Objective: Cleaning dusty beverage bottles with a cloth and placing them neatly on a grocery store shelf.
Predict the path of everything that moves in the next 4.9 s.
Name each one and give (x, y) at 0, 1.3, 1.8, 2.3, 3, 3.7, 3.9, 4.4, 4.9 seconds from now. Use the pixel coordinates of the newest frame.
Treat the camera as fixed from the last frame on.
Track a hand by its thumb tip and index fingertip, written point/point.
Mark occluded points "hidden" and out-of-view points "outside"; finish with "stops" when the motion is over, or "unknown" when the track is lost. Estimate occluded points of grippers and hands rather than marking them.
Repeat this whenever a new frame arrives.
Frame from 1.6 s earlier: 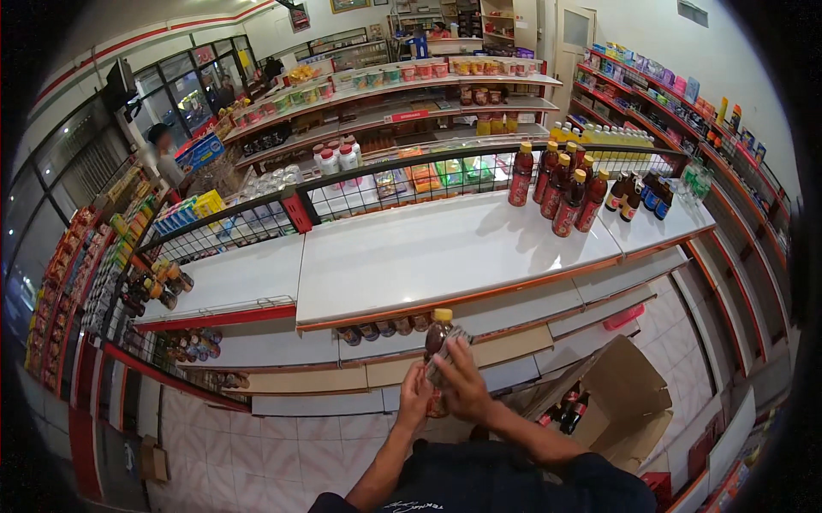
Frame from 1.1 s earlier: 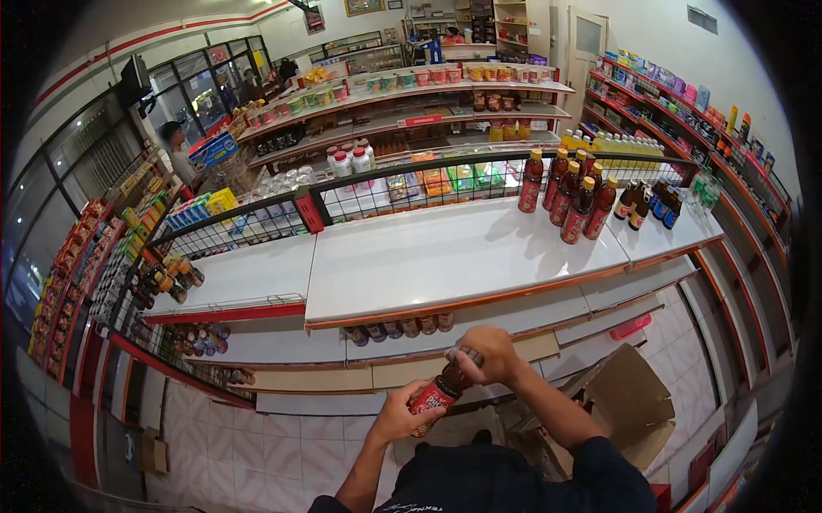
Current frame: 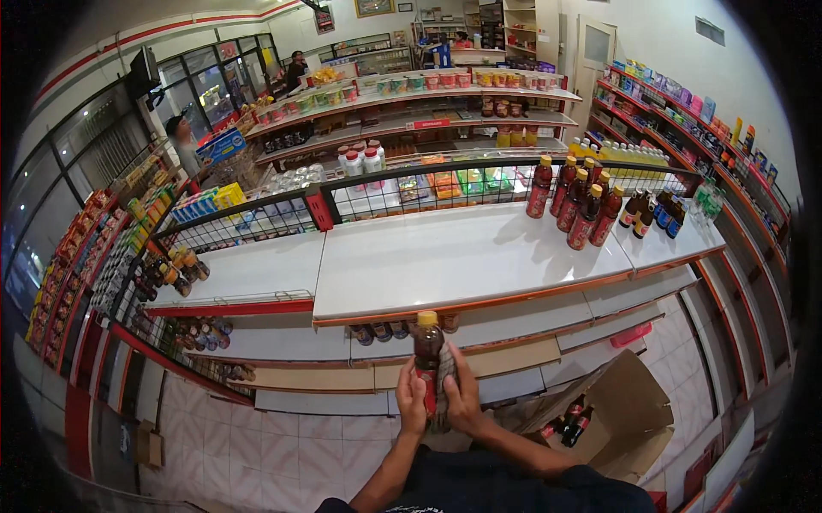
yellow-capped tea bottle with red label: (428, 362) (373, 387) (380, 381) (387, 339) (517, 276) (534, 252) (520, 240) (522, 231) (543, 207)
grey checked cloth: (444, 382) (395, 400) (395, 383) (431, 363) (554, 309) (539, 313) (517, 292) (526, 295) (538, 276)
left hand: (419, 376)/(417, 356) (378, 396)/(391, 379) (381, 387)/(386, 366) (388, 356)/(385, 330) (502, 299)/(492, 283) (510, 272)/(510, 258) (506, 267)/(501, 248) (510, 254)/(510, 231) (535, 235)/(529, 213)
right hand: (448, 376)/(449, 346) (398, 380)/(393, 355) (399, 399)/(395, 371) (442, 364)/(445, 334) (547, 325)/(562, 299) (549, 296)/(549, 292) (527, 280)/(534, 261) (509, 278)/(526, 253) (530, 252)/(547, 232)

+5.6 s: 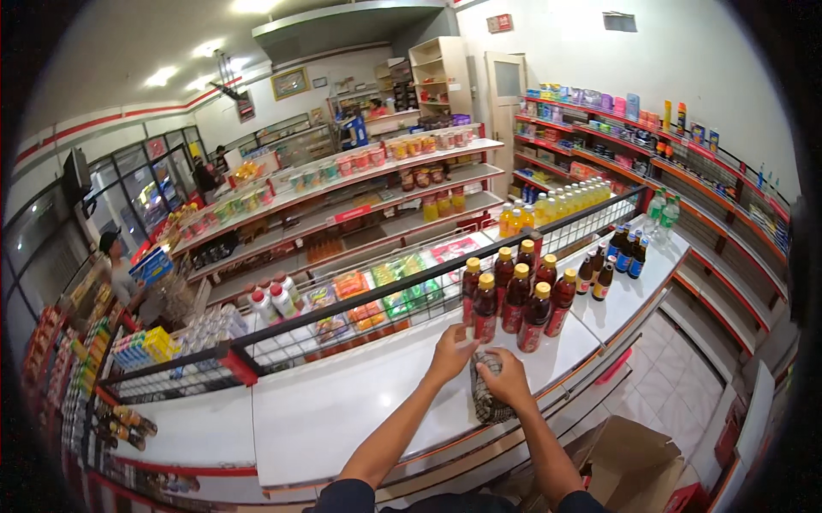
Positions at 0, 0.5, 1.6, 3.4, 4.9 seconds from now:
grey checked cloth: (489, 389) (427, 455) outside outside outside
left hand: (476, 341)/(465, 325) (433, 448)/(428, 429) outside/(538, 501) outside/(537, 493) outside
right hand: (480, 365)/(489, 351) (432, 440)/(433, 431) (587, 505)/(576, 511) (566, 510)/(568, 494) outside

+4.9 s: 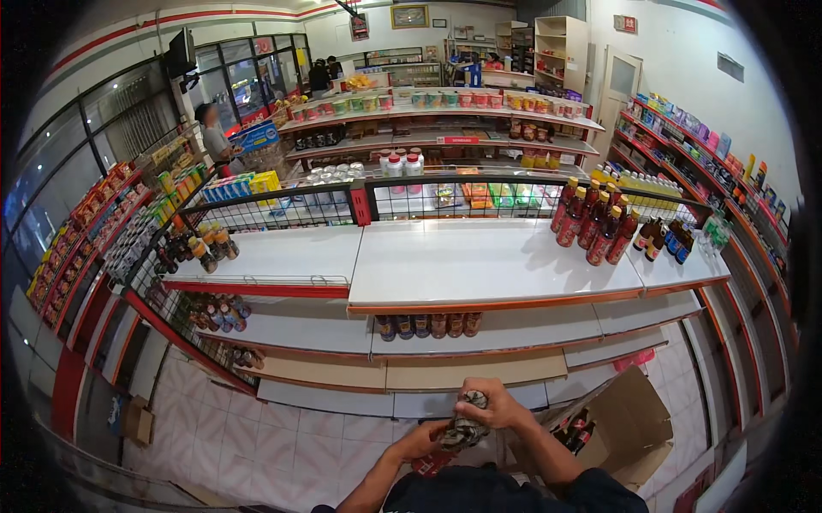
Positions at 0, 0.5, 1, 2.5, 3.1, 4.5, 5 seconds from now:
grey checked cloth: (466, 423) (461, 401) (482, 401) (467, 411) (464, 389) (453, 384) (447, 403)
yellow-capped tea bottle with red label: (443, 451) (434, 426) (448, 423) (457, 395) (438, 385) (442, 389) (434, 382)
left hand: (451, 442)/(462, 429) (444, 442)/(434, 415) (455, 439)/(448, 418) (439, 387)/(448, 379) (420, 382)/(429, 373) (426, 384)/(433, 378) (409, 378)/(421, 373)
right hand: (456, 406)/(463, 402) (473, 368)/(469, 374) (506, 374)/(496, 376) (466, 395)/(467, 360) (457, 417)/(452, 387) (449, 417)/(441, 385) (450, 432)/(444, 400)

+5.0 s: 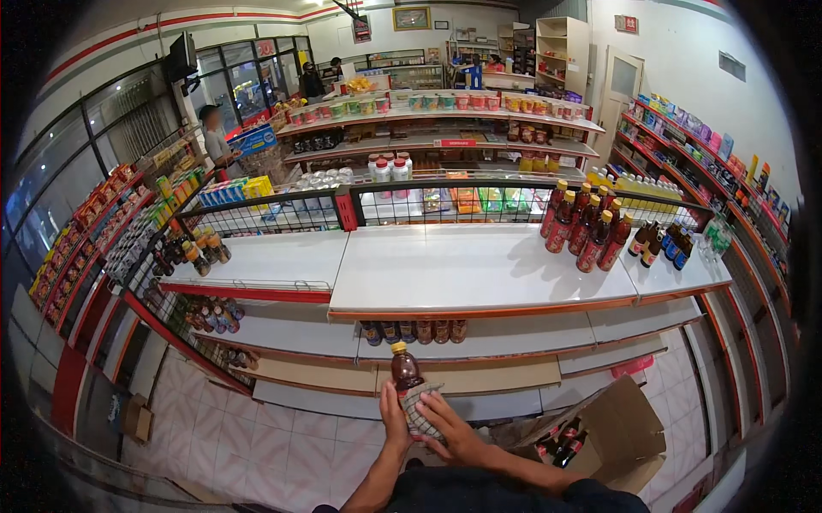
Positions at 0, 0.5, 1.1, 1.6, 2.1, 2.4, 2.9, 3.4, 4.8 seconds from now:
grey checked cloth: (421, 410) (427, 405) (437, 393) (440, 377) (422, 394) (435, 381) (432, 375) (415, 403) (427, 406)
yellow-capped tea bottle with red label: (412, 389) (414, 383) (420, 386) (428, 402) (420, 379) (424, 391) (423, 382) (412, 380) (423, 372)
left hand: (388, 384)/(400, 379) (396, 381)/(410, 378) (419, 389)/(418, 378) (418, 396)/(423, 385) (407, 385)/(416, 377) (405, 390)/(420, 388) (412, 391)/(428, 389) (394, 385)/(400, 375) (414, 381)/(418, 367)
right hand: (425, 439)/(418, 407) (423, 430)/(426, 398) (430, 412)/(439, 375) (436, 394)/(444, 359) (419, 424)/(414, 395) (429, 400)/(433, 369) (428, 397)/(434, 363) (415, 432)/(411, 399) (415, 422)/(433, 392)

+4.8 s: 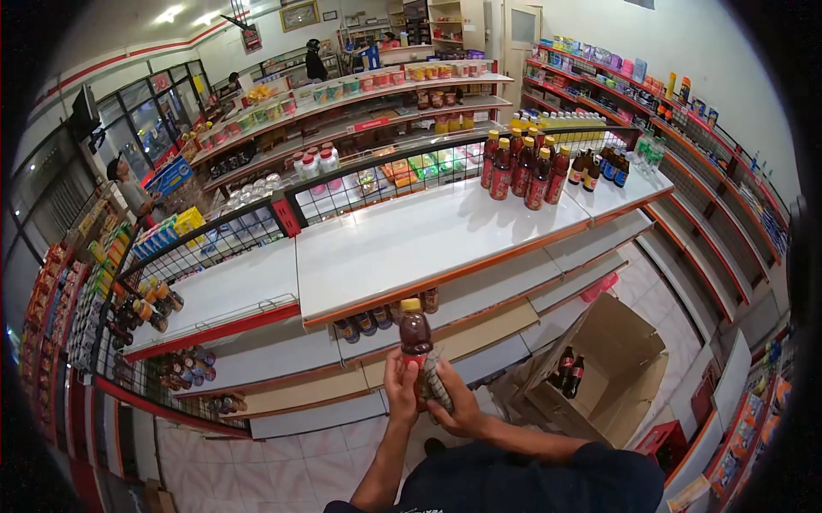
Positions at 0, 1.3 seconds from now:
grey checked cloth: (435, 381) (476, 352)
yellow-capped tea bottle with red label: (417, 350) (455, 325)
left hand: (413, 361)/(410, 347) (437, 329)/(446, 323)
right hand: (430, 401)/(437, 365) (470, 373)/(472, 340)

